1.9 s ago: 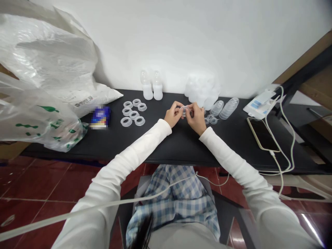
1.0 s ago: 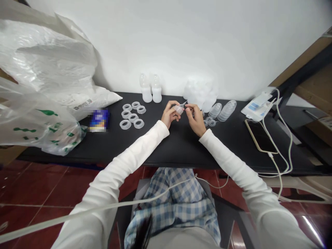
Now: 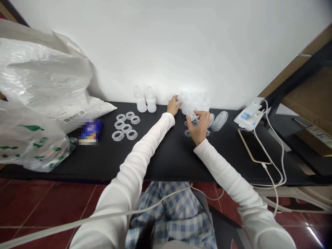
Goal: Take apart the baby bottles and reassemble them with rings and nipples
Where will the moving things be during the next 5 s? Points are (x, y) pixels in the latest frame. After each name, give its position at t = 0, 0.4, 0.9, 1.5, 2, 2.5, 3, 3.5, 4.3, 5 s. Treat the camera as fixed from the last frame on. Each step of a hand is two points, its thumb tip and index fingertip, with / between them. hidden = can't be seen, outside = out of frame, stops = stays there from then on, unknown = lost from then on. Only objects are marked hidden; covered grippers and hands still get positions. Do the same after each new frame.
clear nipple with screw ring: (191, 116) (190, 114) (187, 112) (181, 116) (181, 119) (181, 123) (180, 122) (181, 124) (181, 122) (180, 118)
frosted baby bottle body: (182, 101) (180, 102) (177, 102) (169, 116) (169, 121) (169, 123) (168, 122) (169, 123) (170, 121) (168, 118)
left hand: (182, 103)/(179, 96) (180, 105)/(178, 101) (180, 106)/(174, 103) (169, 121)/(167, 112) (168, 120)/(169, 119) (168, 121)/(168, 121) (166, 118)/(167, 120) (170, 129)/(171, 116) (169, 123)/(171, 118) (169, 124)/(168, 116)
right hand: (188, 116)/(192, 112) (189, 116)/(191, 112) (188, 117)/(191, 112) (185, 119)/(182, 115) (186, 119)/(182, 118) (184, 120)/(183, 123) (180, 125)/(179, 116) (181, 125)/(181, 125) (179, 126)/(180, 120) (215, 107)/(217, 101)

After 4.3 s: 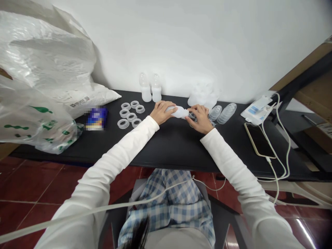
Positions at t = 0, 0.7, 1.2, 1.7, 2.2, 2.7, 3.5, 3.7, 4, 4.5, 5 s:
clear nipple with screw ring: (186, 113) (186, 109) (186, 110) (187, 111) (190, 116) (190, 116) (191, 111) (169, 92) (152, 90) (147, 89) (148, 89)
frosted baby bottle body: (175, 111) (174, 109) (174, 110) (175, 112) (178, 118) (177, 118) (179, 111) (162, 100) (153, 99) (149, 99) (149, 100)
clear dome bottle cap: (232, 108) (233, 106) (237, 102) (197, 111) (195, 115) (194, 116) (195, 111) (172, 87) (152, 84) (146, 84) (147, 84)
left hand: (174, 114)/(177, 109) (174, 115)/(173, 107) (176, 116)/(173, 107) (176, 118)/(174, 107) (181, 122)/(179, 113) (183, 120)/(177, 116) (183, 117)/(179, 105) (168, 103)/(160, 94) (157, 102)/(149, 93) (151, 105)/(142, 92) (148, 108)/(147, 104)
right hand: (185, 117)/(185, 111) (224, 98)/(226, 92) (236, 96)/(233, 91) (200, 105)/(197, 106) (199, 109)/(193, 110) (199, 108)/(192, 110) (201, 105)/(197, 105) (198, 110)/(196, 112) (183, 124)/(190, 129) (185, 121)/(189, 124) (192, 122)/(187, 122)

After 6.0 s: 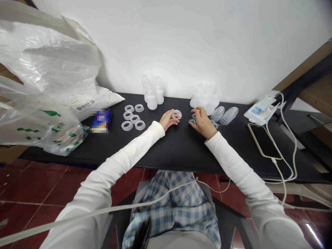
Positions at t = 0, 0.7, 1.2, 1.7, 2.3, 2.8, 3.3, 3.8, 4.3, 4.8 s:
translucent screw ring: (177, 115) (177, 113) (178, 113) (179, 113) (182, 115) (184, 114) (186, 117) (184, 119) stops
clear silicone nipple: (192, 122) (191, 121) (189, 119) (187, 115) (184, 117) (184, 116) (186, 119) (184, 121) stops
left hand: (175, 108)/(177, 113) (174, 111)/(177, 107) (176, 111)/(177, 111) (176, 111)/(177, 111) (181, 114)/(182, 111) (183, 113)/(184, 110) (186, 115)/(185, 116) (186, 117)/(182, 117) stops
right hand: (191, 121)/(189, 113) (188, 122)/(187, 119) (189, 120)/(186, 119) (190, 118)/(184, 116) (187, 117)/(184, 115) (188, 116)/(186, 115) (188, 115)/(191, 115) (185, 117)/(186, 116) (183, 119)/(187, 119) (185, 117)/(187, 118)

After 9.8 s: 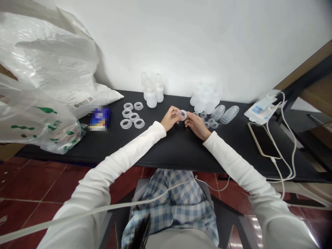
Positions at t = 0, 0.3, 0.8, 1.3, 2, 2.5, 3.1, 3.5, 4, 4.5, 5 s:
translucent screw ring: (182, 115) (183, 116) (208, 107) (210, 106) (189, 110) (190, 110) (189, 111) (189, 112) stops
clear silicone nipple: (183, 115) (185, 115) (213, 109) (214, 108) (194, 110) (195, 111) (194, 111) (193, 113) (193, 112) (191, 115) (192, 115)
frosted baby bottle body: (199, 105) (199, 105) (199, 105) (199, 102) (179, 109) (178, 109) stops
left hand: (185, 115)/(177, 113) (185, 117)/(181, 112) (196, 110)/(192, 104) (205, 105)/(198, 100) (179, 114)/(179, 105) (179, 115)/(179, 104) (179, 116)/(178, 106) stops
right hand: (187, 112)/(184, 115) (187, 113)/(186, 114) (210, 103)/(215, 106) (213, 103)/(216, 101) (194, 111)/(197, 108) (193, 112)/(195, 107) (193, 114)/(193, 108) (193, 113)/(194, 106) (188, 117)/(190, 108) (190, 115)/(190, 117) (186, 119)/(188, 111)

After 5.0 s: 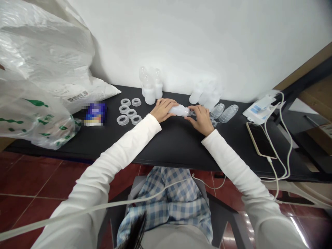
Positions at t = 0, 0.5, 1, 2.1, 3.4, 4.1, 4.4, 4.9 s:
translucent screw ring: (186, 111) (187, 111) (188, 112) (186, 107) (192, 116) (169, 92) (164, 90) (161, 86)
clear silicone nipple: (190, 113) (192, 113) (193, 113) (192, 107) hidden (170, 87) (165, 84) (161, 80)
frosted baby bottle body: (175, 109) (177, 110) (178, 110) (175, 107) (182, 117) (167, 102) (163, 99) (161, 97)
clear dome bottle cap: (233, 109) (233, 109) (233, 109) (233, 104) (196, 115) (170, 87) (165, 84) (161, 80)
left hand: (177, 114)/(178, 105) (177, 114)/(179, 108) (175, 113)/(179, 108) (178, 113)/(176, 104) (186, 123)/(185, 113) (171, 103)/(163, 97) (166, 100)/(158, 95) (149, 102)/(150, 98)
right hand: (184, 117)/(187, 109) (187, 115)/(187, 109) (187, 114)/(188, 110) (233, 96)/(228, 94) (200, 104)/(193, 108) (194, 110)/(193, 113) (192, 113)/(192, 113) (192, 114)/(192, 113)

